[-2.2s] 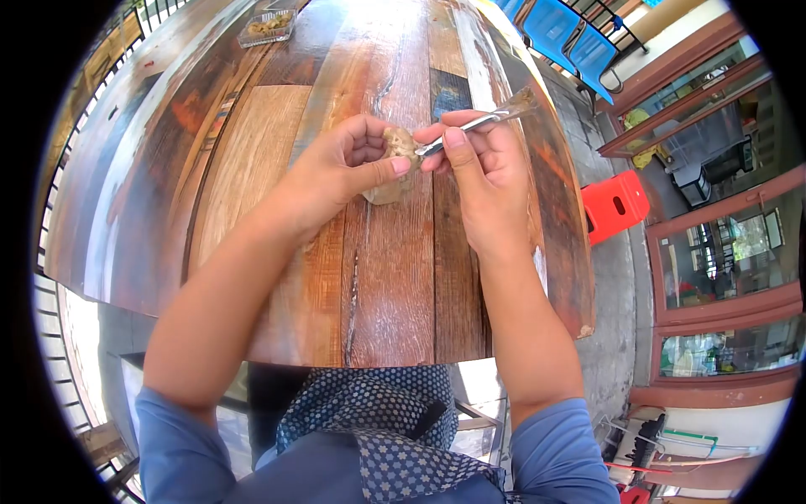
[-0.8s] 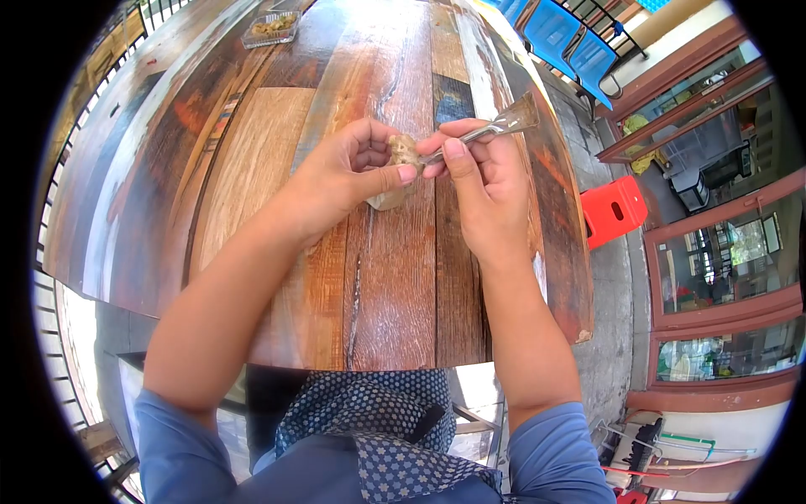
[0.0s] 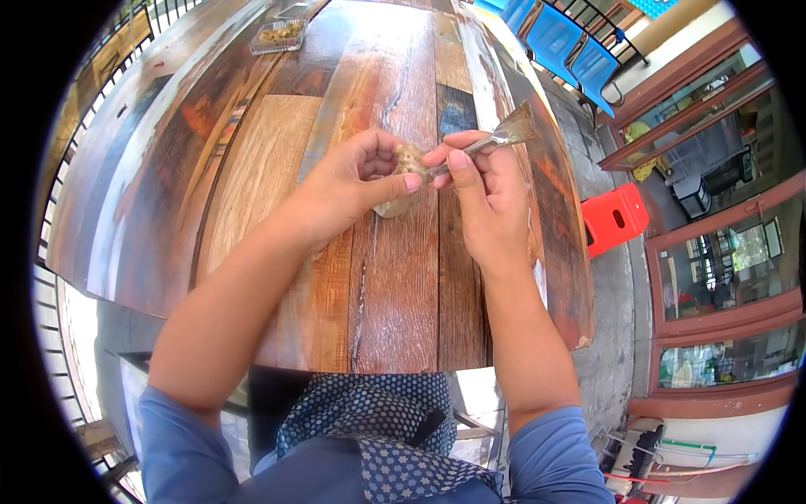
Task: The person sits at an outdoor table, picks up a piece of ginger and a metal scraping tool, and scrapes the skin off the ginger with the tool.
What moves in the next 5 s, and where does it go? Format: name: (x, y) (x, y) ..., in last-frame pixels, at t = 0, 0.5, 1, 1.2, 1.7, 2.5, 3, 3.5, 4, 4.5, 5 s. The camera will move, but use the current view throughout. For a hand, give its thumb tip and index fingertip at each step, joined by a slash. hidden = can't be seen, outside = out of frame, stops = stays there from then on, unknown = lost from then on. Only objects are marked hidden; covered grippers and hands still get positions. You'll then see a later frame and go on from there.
metal scraping tool: (482, 144) (478, 149) (476, 153) (470, 154) (466, 158) (466, 158) (467, 156) (462, 159) (460, 162) (462, 161) (466, 160)
left hand: (420, 180)/(413, 156) (412, 182)/(407, 152) (415, 183)/(404, 154) stops
right hand: (454, 154)/(449, 139) (449, 157)/(445, 143) (445, 158)/(436, 147) (443, 162)/(430, 150) (439, 163)/(432, 153) stops

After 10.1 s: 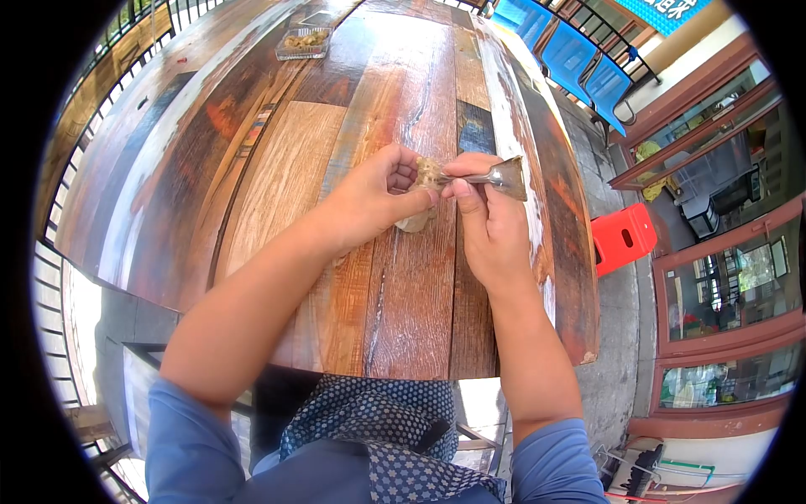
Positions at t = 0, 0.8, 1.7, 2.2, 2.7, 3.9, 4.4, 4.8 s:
metal scraping tool: (485, 179) (481, 180) (484, 179) (483, 180) (486, 179) (480, 181) (488, 175) (507, 163)
left hand: (434, 197)/(425, 172) (433, 195)/(424, 171) (435, 195)/(424, 169) (433, 197)/(421, 169) (433, 196)/(423, 171) (433, 195)/(424, 171) (431, 195)/(423, 170) (421, 173)/(415, 154)
right hand: (461, 182)/(456, 173) (457, 184)/(451, 176) (457, 183)/(454, 175) (454, 183)/(452, 175) (456, 182)/(456, 175) (456, 183)/(455, 177) (467, 179)/(462, 168) (487, 164)/(491, 153)

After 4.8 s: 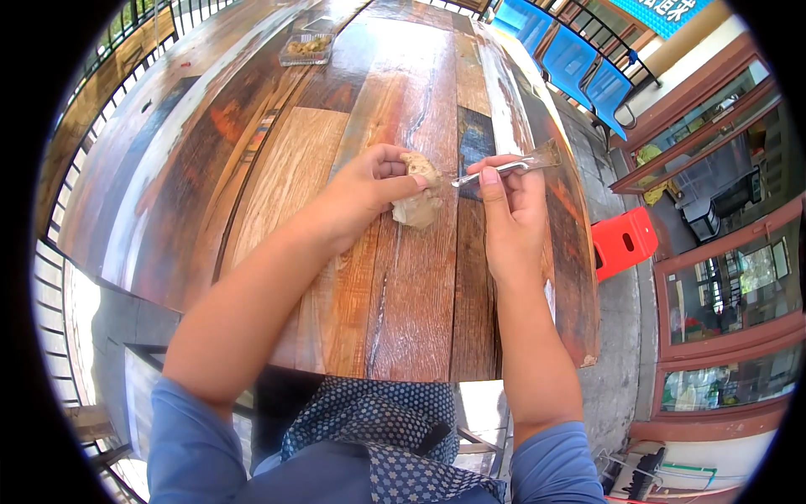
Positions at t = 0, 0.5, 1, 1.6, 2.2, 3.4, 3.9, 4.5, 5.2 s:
knobbly beige ginger piece: (418, 190) (421, 185) (426, 189) (431, 188) (425, 194) (441, 208) (443, 212) (432, 207) (434, 207)
metal scraping tool: (506, 169) (502, 169) (494, 182) (502, 182) (483, 181) (510, 173) (502, 170) (504, 173) (496, 174)
left hand: (423, 179)/(417, 160) (417, 166)/(417, 149) (423, 168)/(421, 154) (427, 179)/(422, 154) (429, 191)/(422, 163) (440, 201)/(441, 177) (446, 211)/(451, 187) (440, 204)/(441, 187) (440, 204)/(442, 188)
right hand: (486, 170)/(490, 159) (487, 170)/(481, 162) (476, 177)/(471, 168) (480, 177)/(479, 172) (452, 184)/(457, 185) (499, 167)/(488, 158) (486, 171)/(475, 171) (487, 170)/(486, 175) (477, 176)/(476, 181)

